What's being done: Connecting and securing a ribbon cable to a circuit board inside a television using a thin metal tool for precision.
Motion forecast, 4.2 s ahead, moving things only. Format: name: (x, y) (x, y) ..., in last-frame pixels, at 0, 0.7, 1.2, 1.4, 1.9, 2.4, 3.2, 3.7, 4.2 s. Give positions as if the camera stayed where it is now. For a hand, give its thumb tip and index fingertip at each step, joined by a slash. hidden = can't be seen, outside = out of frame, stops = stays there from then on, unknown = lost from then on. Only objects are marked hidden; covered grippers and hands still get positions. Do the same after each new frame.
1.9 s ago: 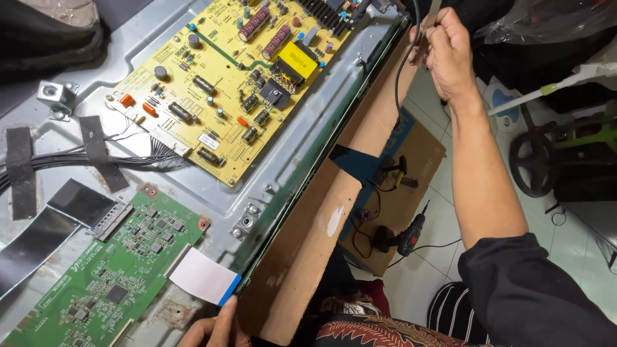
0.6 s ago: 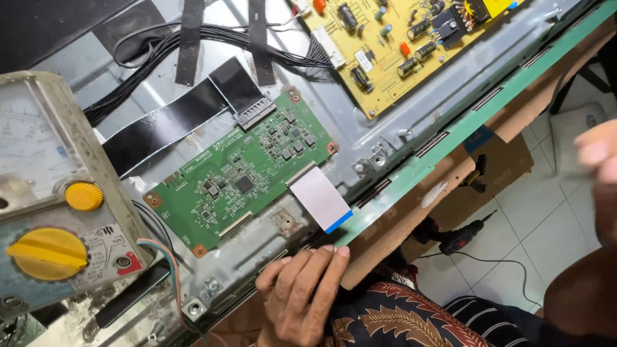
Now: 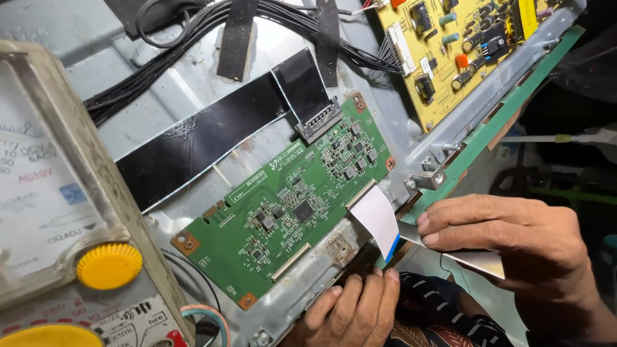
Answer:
thin metal cutter blade: (458, 254) (443, 294) (427, 296) (456, 289) (462, 268) (465, 259) (434, 282) (421, 285) (463, 280)
long narrow green circuit board: (485, 133) (470, 152) (460, 162) (460, 160) (459, 171) (467, 160) (467, 160) (459, 164) (468, 158)
left hand: (392, 275)/(396, 273) (384, 306)/(386, 284) (376, 322)/(379, 292) (388, 296)/(382, 287) (386, 289)/(384, 287) (392, 297)/(388, 280) (381, 316)/(384, 287) (376, 316)/(381, 291) (388, 300)/(386, 289)
right hand: (448, 250)/(430, 243) (461, 279)/(420, 276) (424, 282)/(399, 271) (422, 282)/(418, 263) (480, 304)/(458, 261) (473, 292)/(473, 269) (431, 284)/(423, 268) (411, 284)/(408, 268) (500, 284)/(463, 265)

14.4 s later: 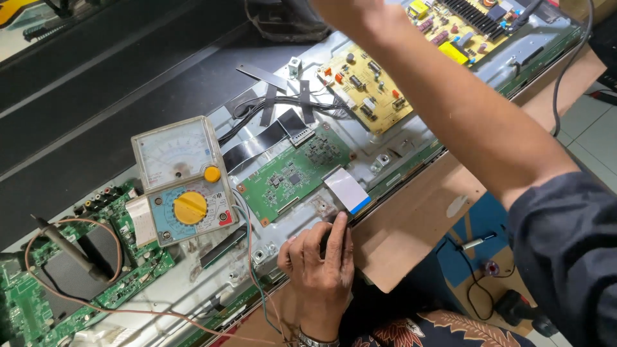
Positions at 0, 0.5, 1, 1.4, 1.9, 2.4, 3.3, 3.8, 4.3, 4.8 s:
thin metal cutter blade: (262, 75) (308, 91) (370, 112) (431, 171) (423, 166) (417, 172) stops
long narrow green circuit board: (511, 81) (511, 81) (511, 81) (478, 160) (458, 164) (449, 164) (441, 166) stops
left hand: (346, 230)/(341, 216) (351, 224)/(347, 217) (353, 224)/(350, 215) (352, 224)/(351, 214) (352, 214)/(347, 212) (344, 208)/(346, 214) stops

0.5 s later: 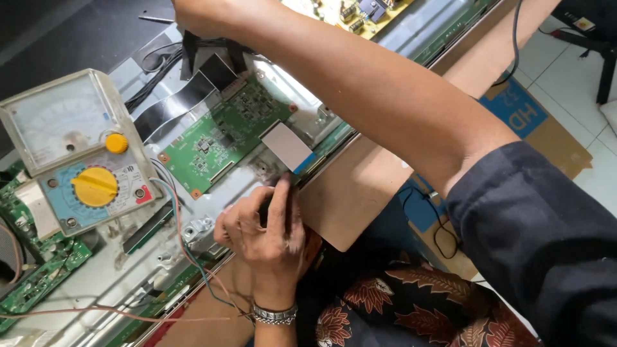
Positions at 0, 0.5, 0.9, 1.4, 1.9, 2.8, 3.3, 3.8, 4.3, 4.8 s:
thin metal cutter blade: (205, 28) (276, 48) (371, 122) (363, 117) (357, 125) (358, 127) stops
long narrow green circuit board: (432, 48) (432, 48) (405, 100) (384, 110) (375, 111) (367, 115) stops
left hand: (290, 189)/(284, 183) (291, 190)/(286, 179) (291, 189)/(288, 179) (288, 178)/(283, 176) (282, 172)/(282, 179) stops

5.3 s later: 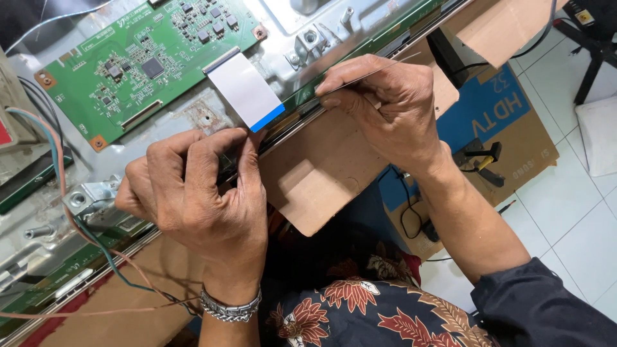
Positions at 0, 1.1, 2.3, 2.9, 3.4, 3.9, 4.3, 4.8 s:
thin metal cutter blade: (353, 81) (379, 74) (374, 73) (372, 75) (374, 76) (356, 72) stops
right hand: (324, 93)/(323, 91) (330, 94)/(334, 85) (330, 91)/(330, 87) (328, 95)/(329, 89) (330, 94)/(331, 87) (329, 89)/(321, 87) (330, 84)/(323, 81) (334, 87)/(325, 84)

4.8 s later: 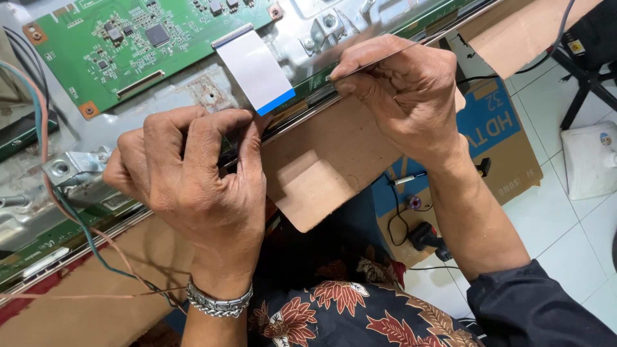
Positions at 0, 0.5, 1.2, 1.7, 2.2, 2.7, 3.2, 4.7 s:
thin metal cutter blade: (376, 61) (376, 62) (378, 60) (412, 129) (391, 146) (387, 88) (400, 54) (383, 57)
long narrow green circuit board: (407, 23) (407, 24) (409, 24) (411, 33) (397, 46) stops
left hand: (244, 105)/(246, 123) (245, 107)/(245, 121) (245, 106)/(245, 120) (266, 118)/(248, 119) (250, 135)/(244, 120) (239, 134)/(239, 122) (234, 129)/(245, 121) (230, 120)/(249, 119)
right hand: (348, 77)/(339, 72) (346, 74)/(340, 72) (345, 76)/(338, 73) (369, 128)/(359, 127) (362, 144)/(351, 138) (340, 109)/(340, 97) (353, 80)/(352, 73) (338, 79)/(336, 76)

